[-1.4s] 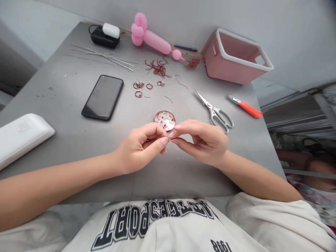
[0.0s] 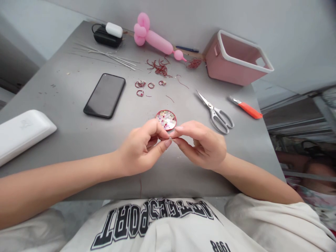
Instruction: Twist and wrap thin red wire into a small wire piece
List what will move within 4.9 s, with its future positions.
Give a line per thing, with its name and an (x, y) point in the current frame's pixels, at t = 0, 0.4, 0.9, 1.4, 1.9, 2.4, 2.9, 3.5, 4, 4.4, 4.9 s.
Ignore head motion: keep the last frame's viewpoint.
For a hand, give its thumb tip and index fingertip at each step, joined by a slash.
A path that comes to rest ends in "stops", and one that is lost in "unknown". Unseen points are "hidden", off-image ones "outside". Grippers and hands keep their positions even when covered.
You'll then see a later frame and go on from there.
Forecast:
thin red wire with pink bead: (171, 139) (165, 135) (167, 134) (163, 130) (161, 126) (160, 125) (166, 133) (164, 131) (164, 128) (165, 128) (165, 133)
small red dish of beads: (166, 120) (166, 120) (166, 120) (169, 105) stops
left hand: (169, 143)/(163, 142) (175, 153)/(169, 141) (174, 137)/(165, 140) (164, 131)/(164, 129) (162, 125)/(163, 123) (162, 121)/(163, 117) (165, 116)/(162, 115) (162, 119)/(158, 120) (163, 117)/(154, 118) (163, 116)/(153, 119) (166, 118)/(158, 120)
right hand: (175, 140)/(173, 132) (172, 139)/(165, 133) (165, 133)/(165, 104) (171, 113)/(177, 94) (188, 109)/(189, 98) (193, 113)/(191, 106) (172, 134)/(170, 132) (164, 141)/(166, 138) (163, 136)/(164, 132) (167, 131)/(165, 131) (169, 136)/(168, 141)

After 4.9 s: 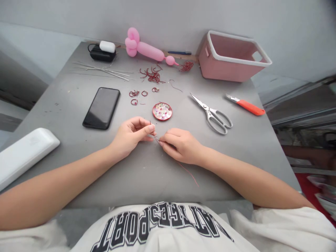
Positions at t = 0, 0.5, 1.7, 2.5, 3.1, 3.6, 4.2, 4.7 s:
left hand: (156, 126)/(150, 128) (153, 125)/(153, 128) (168, 148)/(166, 153) (167, 145)/(159, 151) (154, 132)/(154, 124) (164, 141)/(162, 137) (165, 144)/(162, 141) (163, 146)/(158, 148)
right hand: (162, 143)/(162, 147) (163, 139)/(161, 142) (160, 138)/(158, 138) (158, 140)/(160, 143) (156, 143)/(159, 148) (162, 134)/(162, 133) (167, 135)/(170, 137) (173, 137)/(177, 140)

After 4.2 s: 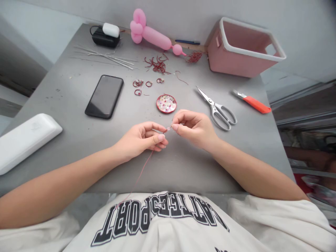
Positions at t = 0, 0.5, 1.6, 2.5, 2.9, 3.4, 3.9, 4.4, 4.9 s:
thin red wire with pink bead: (166, 131) (167, 132) (164, 132) (165, 133) (164, 139) (163, 137) (163, 127) (163, 135) (163, 138)
left hand: (169, 136)/(165, 133) (167, 138)/(161, 140) (160, 138)/(160, 132) (161, 137)/(162, 137) (157, 139)/(161, 142) (159, 139)/(162, 140) (158, 133)/(156, 136) (160, 140)/(159, 143) (161, 143)/(162, 146)
right hand: (172, 127)/(175, 129) (178, 130)/(181, 132) (175, 131)/(175, 132) (173, 132)/(171, 136) (170, 140)/(172, 146) (168, 137)/(166, 142) (173, 128)/(173, 132) (171, 135)/(170, 139) (168, 139)/(166, 143)

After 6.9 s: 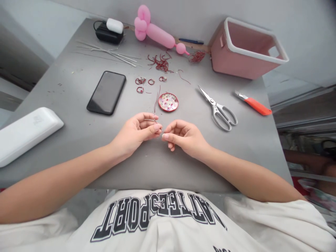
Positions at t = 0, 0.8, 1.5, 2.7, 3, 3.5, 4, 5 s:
thin red wire with pink bead: (159, 126) (160, 128) (162, 130) (165, 131) (164, 131) (164, 132) (165, 132) (167, 127)
left hand: (163, 126)/(158, 121) (162, 124)/(160, 122) (165, 129)/(164, 127) (165, 137)/(162, 128) (164, 137)/(159, 127) (165, 139)/(162, 130) (164, 138)/(159, 126) (176, 141)/(168, 139)
right hand: (161, 138)/(165, 135) (162, 137)/(165, 135) (162, 140)/(163, 142) (166, 140)/(166, 146) (167, 141)/(167, 148) (165, 140)/(167, 148) (164, 139)/(165, 142) (170, 132)/(171, 137)

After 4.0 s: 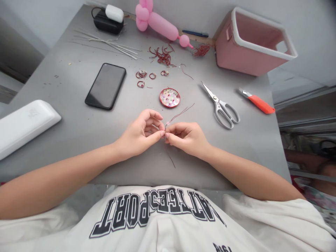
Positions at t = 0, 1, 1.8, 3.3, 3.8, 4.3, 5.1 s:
thin red wire with pink bead: (166, 128) (169, 123) (174, 123) (172, 121) (171, 122) (172, 122) (160, 127)
left hand: (165, 135)/(160, 122) (178, 138)/(169, 136) (174, 134)/(169, 133) (174, 131)/(167, 137) (175, 134)/(166, 140) (168, 122)/(165, 126) (166, 126)/(163, 118)
right hand: (166, 135)/(166, 139) (172, 129)/(172, 134) (174, 122)/(176, 128) (170, 124)/(175, 132) (167, 126)/(172, 133) unknown

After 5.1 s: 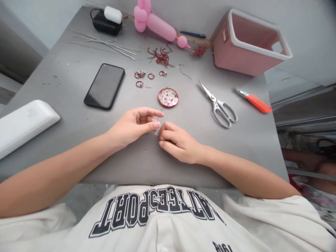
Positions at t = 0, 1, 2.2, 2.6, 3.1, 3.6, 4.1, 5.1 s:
left hand: (164, 125)/(162, 118) (156, 115)/(154, 107) (153, 110)/(149, 105) (158, 112)/(153, 104) (162, 119)/(153, 114) (162, 119)/(152, 116) (164, 119)/(161, 117) (164, 123)/(163, 121)
right hand: (162, 143)/(167, 148) (169, 137)/(174, 140) (162, 136)/(163, 133) (162, 132)/(164, 132) (162, 130)/(166, 130) (161, 131)/(165, 131) (162, 131)/(166, 131) (164, 135)/(165, 136)

